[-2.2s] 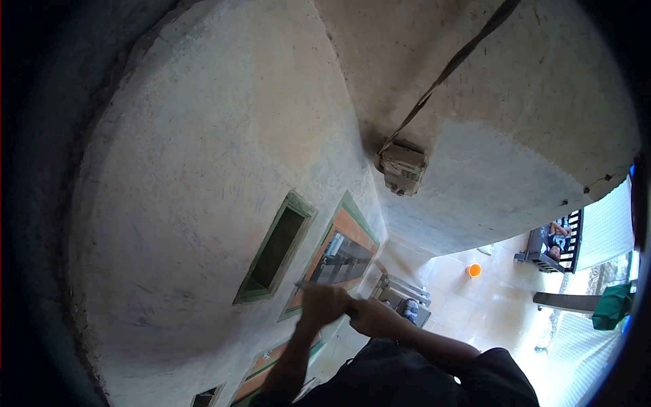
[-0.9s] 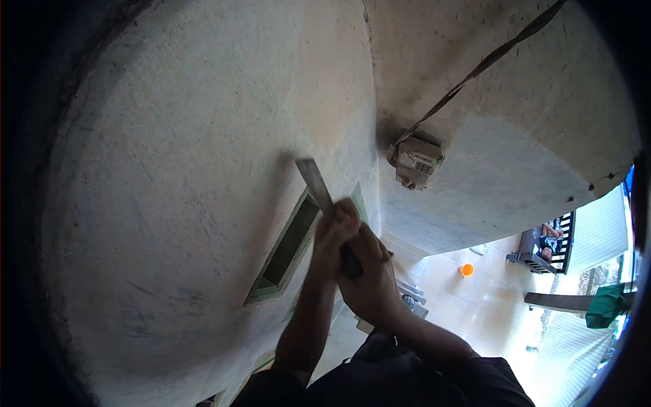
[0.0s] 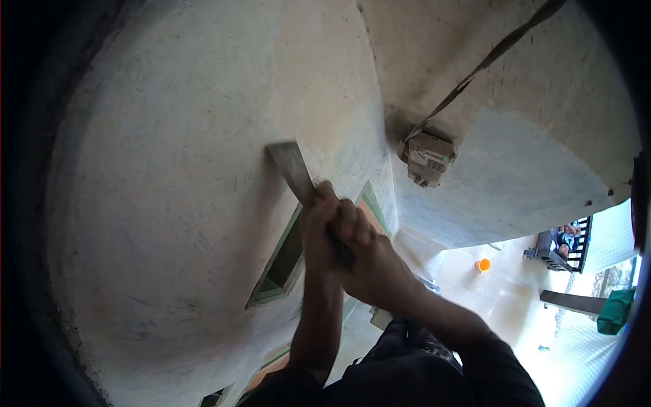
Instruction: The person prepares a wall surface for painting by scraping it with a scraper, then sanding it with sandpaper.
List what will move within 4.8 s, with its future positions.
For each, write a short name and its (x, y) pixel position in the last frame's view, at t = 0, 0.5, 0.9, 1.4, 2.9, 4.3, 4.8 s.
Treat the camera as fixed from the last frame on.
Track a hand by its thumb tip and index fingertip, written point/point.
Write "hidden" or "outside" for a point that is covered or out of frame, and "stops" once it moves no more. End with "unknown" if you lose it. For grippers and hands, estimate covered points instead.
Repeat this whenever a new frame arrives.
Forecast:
metal paint scraper: (306, 192) (320, 135) (314, 158) (308, 158) (294, 191) (302, 226) (305, 209)
left hand: (326, 189)/(328, 201) (337, 135)/(344, 153) (325, 142)/(347, 154) (336, 151)/(342, 165) (339, 226)/(332, 229) (314, 254)/(328, 254) (335, 242)/(333, 239)
right hand: (331, 252)/(333, 219) (344, 217)/(336, 172) (357, 232)/(348, 186) (355, 229)/(345, 200) (351, 248)/(356, 240) (436, 322)/(448, 323) (389, 252)/(393, 248)

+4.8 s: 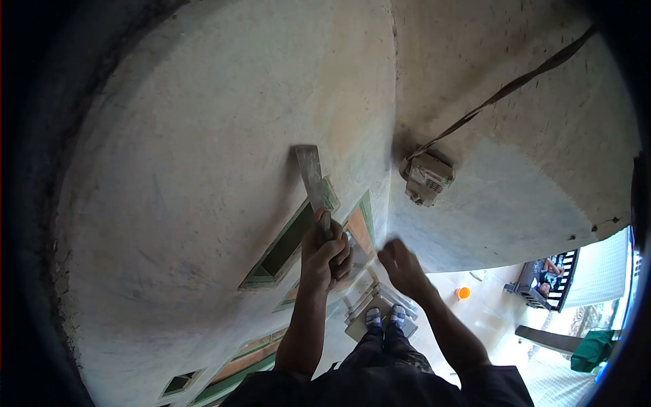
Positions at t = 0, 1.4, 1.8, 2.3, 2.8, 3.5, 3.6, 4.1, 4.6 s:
metal paint scraper: (317, 199) (314, 138) (299, 156) (313, 111) (310, 147) (310, 125) (309, 111) (307, 98) (321, 74)
left hand: (341, 232)/(338, 231) (348, 209)/(355, 199) (337, 215)/(349, 206) (353, 206)/(354, 213) (368, 181)/(372, 184) (348, 185)/(354, 177) (332, 176)/(339, 168) (347, 201)/(359, 173) (366, 159)/(370, 178)
right hand: (382, 255)/(386, 252) (320, 168)/(323, 120) (316, 192)/(312, 143) (322, 142)/(322, 96) (320, 173)/(317, 124) (328, 156)/(328, 108) (324, 138)/(324, 84) (323, 141)/(317, 88) (332, 120)/(322, 79)

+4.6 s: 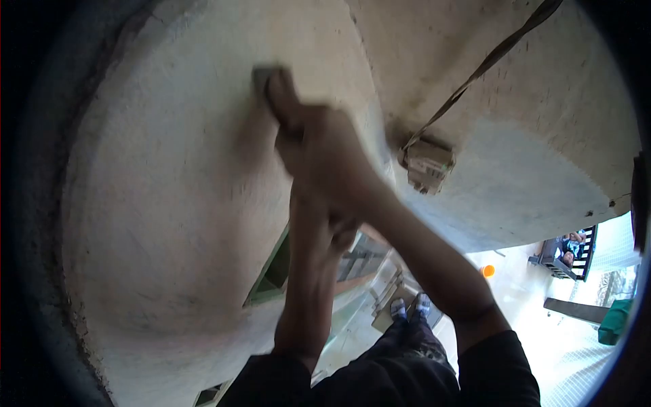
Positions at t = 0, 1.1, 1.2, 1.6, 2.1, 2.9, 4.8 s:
metal paint scraper: (264, 93) (260, 77) (262, 125) (260, 64) (294, 74) (333, 325) (225, 400)
left hand: (332, 173)/(341, 192) (324, 149)/(347, 157) (322, 157)/(354, 171) (318, 140)/(346, 162) (343, 133)/(343, 143) (341, 349)/(337, 340) (225, 401)/(228, 403)
right hand: (286, 139)/(270, 96) (287, 133)/(275, 99) (283, 148)/(264, 109) (283, 112)/(275, 78) (296, 101)/(287, 66) (423, 322)/(435, 327) (415, 300)/(416, 298)

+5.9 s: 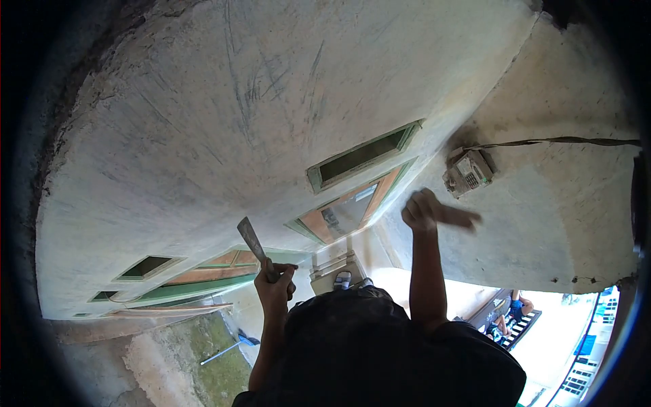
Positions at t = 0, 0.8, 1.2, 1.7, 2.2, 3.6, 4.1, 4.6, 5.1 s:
metal paint scraper: (259, 254) (252, 256) (311, 248) (347, 232) (375, 233) (365, 267) (365, 252) (356, 234) (242, 276)
reddish-brown sandpaper sheet: (451, 215) (376, 181) (345, 264) (379, 270) (408, 265) (378, 231) (382, 218) (383, 212) (291, 253)
left hand: (291, 268)/(291, 270) (282, 269)/(281, 272) (331, 276)/(319, 238) (360, 254)/(353, 259) (377, 259)/(377, 252) (371, 287)/(376, 262) (371, 282)/(371, 246) (352, 273)/(355, 231) (277, 269)/(269, 270)
right hand: (396, 205)/(398, 212) (385, 181)/(384, 184) (356, 270)/(356, 276) (399, 275)/(373, 264) (410, 266)/(399, 252) (367, 244)/(373, 225) (374, 227)/(383, 202) (394, 226)/(379, 195) (295, 266)/(286, 254)

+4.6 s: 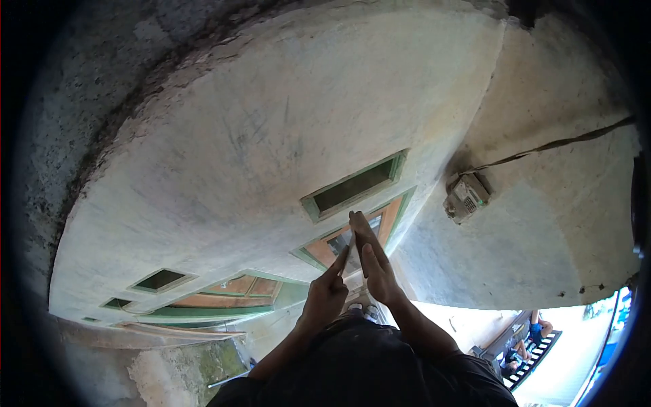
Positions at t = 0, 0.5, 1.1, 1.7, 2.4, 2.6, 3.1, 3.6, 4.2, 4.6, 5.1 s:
metal paint scraper: (345, 256) (241, 288) (139, 259) (94, 238) (135, 228) (129, 220) (134, 221) (120, 210) (137, 222) (124, 210) (126, 214)
reddish-brown sandpaper sheet: (363, 234) (282, 268) (142, 226) (97, 197) (99, 187) (99, 188) (99, 187) hidden hidden hidden hidden
left hand: (341, 292)/(344, 253) (271, 283)/(264, 284) (155, 234)/(150, 240) (104, 205)/(109, 218) (150, 233)/(112, 218) (143, 226)/(106, 198) (150, 231)/(112, 200) (142, 232)/(106, 198) (150, 237)/(116, 199) (145, 232)/(111, 197) (145, 234)/(112, 198)
right hand: (371, 245)/(361, 220) (282, 278)/(276, 267) (153, 244)/(124, 229) (94, 198)/(73, 182) (130, 191)/(84, 175) (136, 186)/(81, 177) (136, 182)/(80, 179) unknown

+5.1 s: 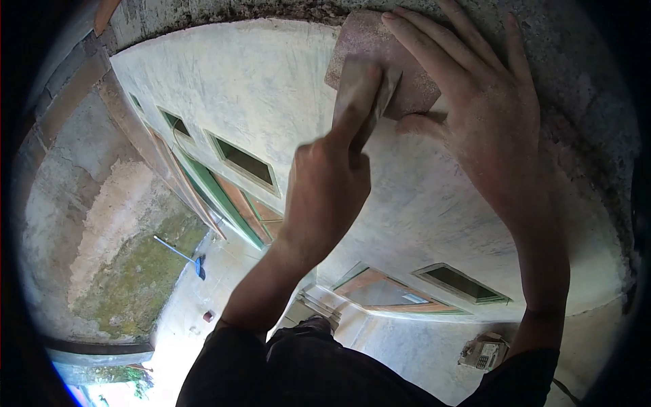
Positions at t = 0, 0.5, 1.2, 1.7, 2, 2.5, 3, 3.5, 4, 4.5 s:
metal paint scraper: (360, 118) (365, 142) (367, 98) (358, 110) (357, 110) (360, 111) (354, 147) (365, 150) (372, 133) (360, 93)
left hand: (350, 158)/(370, 86) (354, 163)/(375, 95) (353, 136)/(373, 57) (345, 154)/(367, 79) (342, 159)/(365, 83) (341, 156)/(371, 82) (344, 174)/(364, 102) (355, 122)/(374, 163) (381, 149)/(385, 97) (382, 124)/(377, 74)

